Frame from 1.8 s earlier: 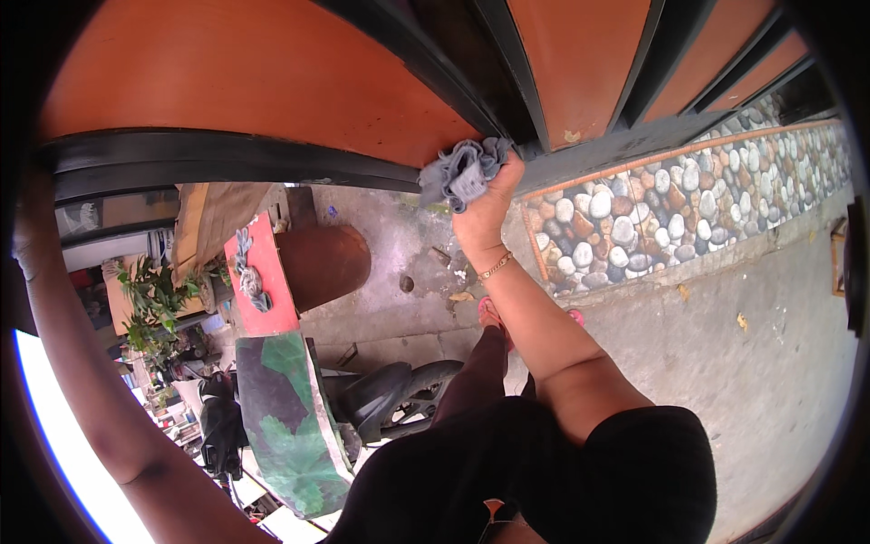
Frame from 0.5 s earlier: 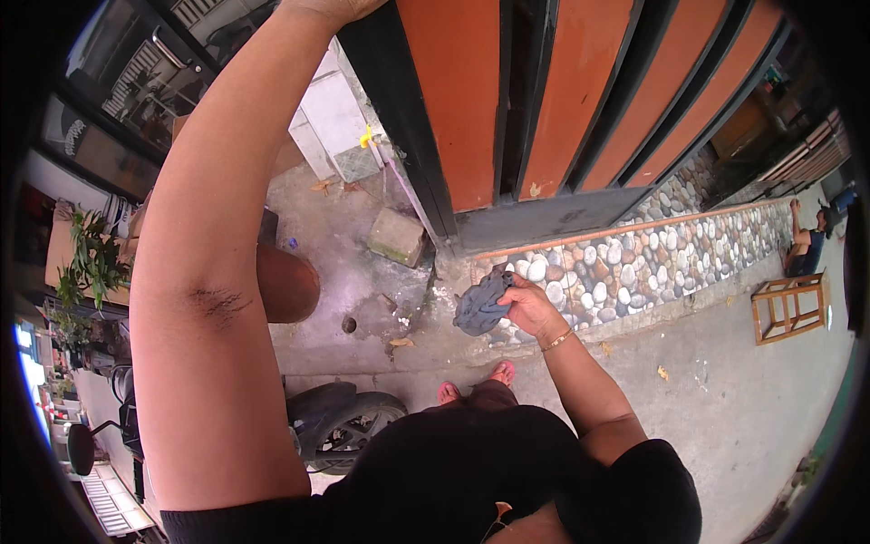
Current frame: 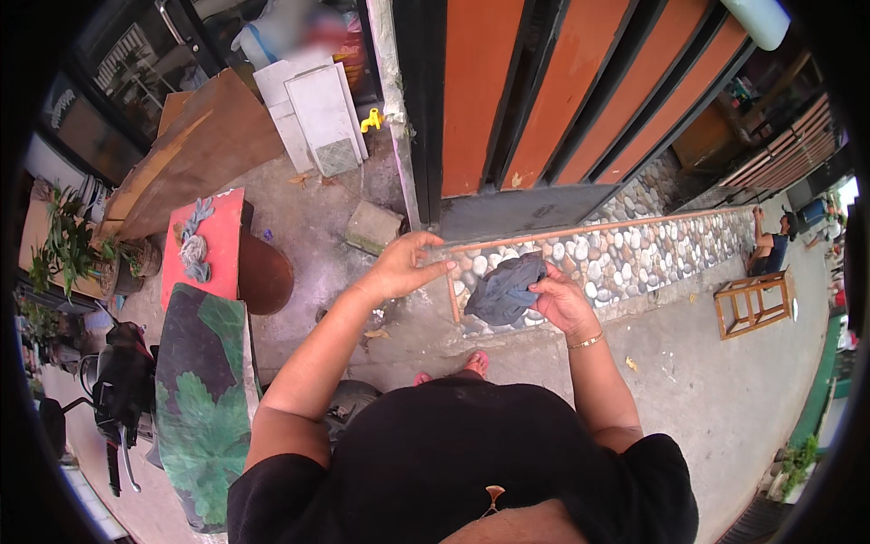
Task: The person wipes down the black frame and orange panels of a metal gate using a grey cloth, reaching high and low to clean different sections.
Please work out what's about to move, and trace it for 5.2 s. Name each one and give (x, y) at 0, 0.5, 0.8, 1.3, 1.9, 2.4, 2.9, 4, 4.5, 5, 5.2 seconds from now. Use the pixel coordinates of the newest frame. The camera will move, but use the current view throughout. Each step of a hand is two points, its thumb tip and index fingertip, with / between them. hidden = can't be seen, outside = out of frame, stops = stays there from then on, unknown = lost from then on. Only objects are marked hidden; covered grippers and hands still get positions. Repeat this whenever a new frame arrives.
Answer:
grey cleaning cloth: (506, 290) (445, 291) (485, 270) (613, 261) (636, 257) (599, 221) (599, 212) (672, 154) (670, 173) (681, 181) (642, 194)
left hand: (453, 263)/(439, 241) (423, 288)/(421, 279) (440, 277)/(439, 268) (553, 289)/(536, 265) (594, 264)/(590, 253) (599, 194)/(600, 186) (593, 181)/(599, 184) (656, 132)/(652, 130) (621, 130)/(605, 127) (586, 181)/(605, 192) (614, 161)/(620, 154)
right hand: (538, 282)/(524, 261) (493, 274)/(494, 283) (549, 268)/(551, 262) (634, 220)/(622, 213) (682, 216)/(675, 221) (632, 269)/(624, 258) (621, 199)/(615, 185) (697, 126)/(694, 122) (670, 130)/(660, 145) (685, 172)/(668, 181) (648, 152)/(638, 162)

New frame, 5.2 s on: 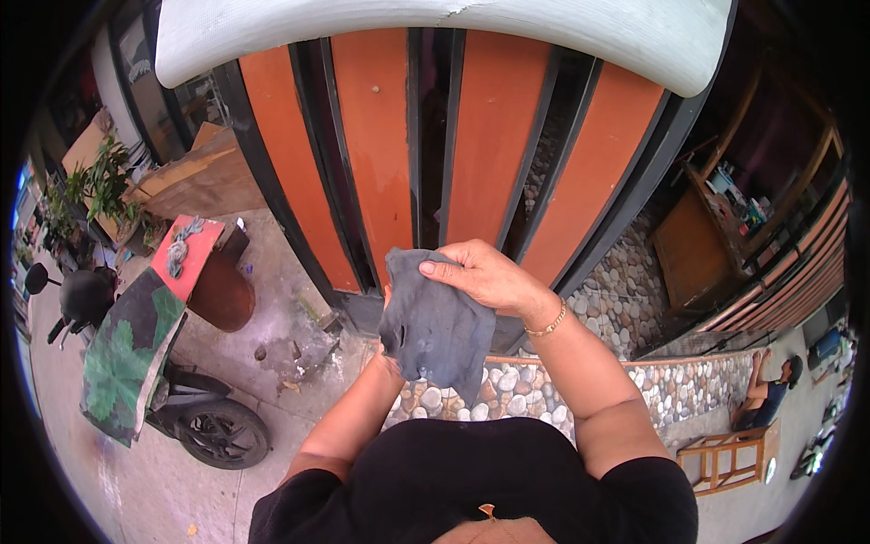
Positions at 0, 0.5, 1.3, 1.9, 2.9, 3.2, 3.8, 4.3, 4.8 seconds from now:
grey cleaning cloth: (435, 326) (371, 246) (433, 77) (476, 145) (489, 191) (513, 136) (525, 125) (507, 239) (454, 217)
left hand: (403, 283)/(448, 278) (397, 251)/(405, 235) (557, 69)/(542, 48) (522, 153)/(519, 127) (529, 192)/(524, 166) (539, 150)/(546, 112) (561, 126)/(541, 81) (513, 244)/(492, 221) (483, 220)/(457, 201)
right hand: (425, 276)/(434, 288) (581, 232)/(575, 234) (704, 153)/(676, 156) (692, 139)/(671, 127) (672, 149)/(663, 141) (663, 151)/(663, 141) (668, 144)/(663, 135) stops

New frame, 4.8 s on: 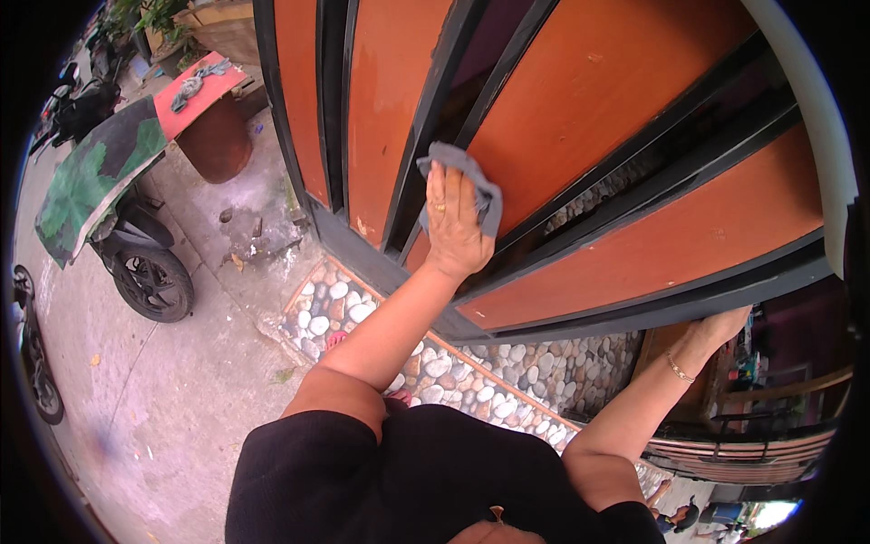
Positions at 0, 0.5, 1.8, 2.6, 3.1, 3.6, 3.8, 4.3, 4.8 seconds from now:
grey cleaning cloth: (462, 188) (507, 209) (560, 202) (538, 259) (463, 303) (411, 358) (347, 343) (209, 376) (205, 345)
left hand: (494, 210)/(476, 171) (570, 249)/(559, 188) (556, 176)/(569, 176) (552, 279)/(533, 242) (478, 312)/(460, 302) (412, 363)/(414, 353) (343, 348)/(344, 338) (212, 364)/(206, 359) (216, 333)/(208, 335)
right hand: (749, 275)/(745, 259) (756, 284)/(752, 268) (757, 278)/(748, 260) (753, 281)/(748, 263) (757, 292)/(753, 277) (760, 292)/(754, 277) (756, 304)/(746, 289) (460, 430)/(463, 432) (439, 449)/(441, 451)

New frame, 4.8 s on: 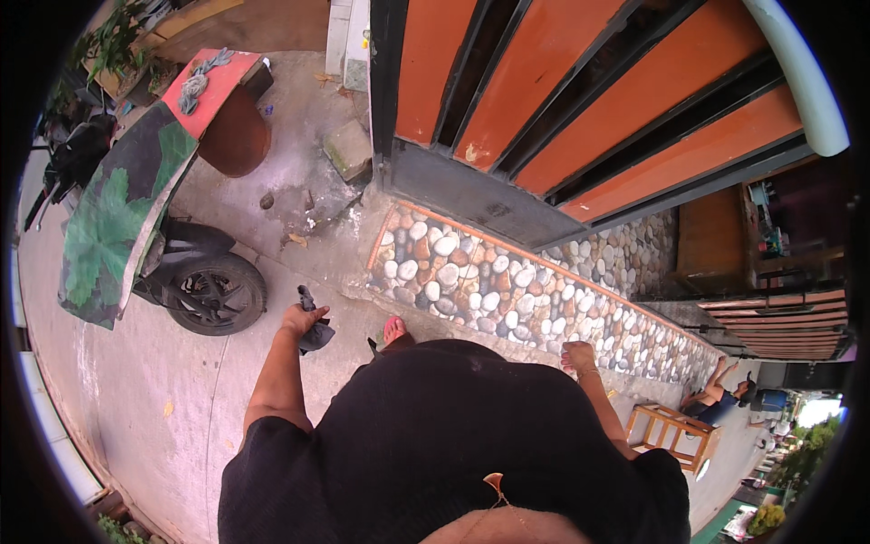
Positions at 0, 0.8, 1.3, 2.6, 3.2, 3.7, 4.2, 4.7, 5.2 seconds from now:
grey cleaning cloth: (313, 326) (333, 347) (284, 352) (561, 252) (545, 214) (696, 45) hidden hidden hidden
left hand: (325, 308)/(309, 316) (341, 340)/(326, 338) (292, 348)/(279, 347) outside unknown
right hand: (562, 344)/(562, 347) (533, 431)/(535, 428) (524, 404)/(527, 408) (555, 249)/(562, 246) (552, 199)/(590, 169) unknown

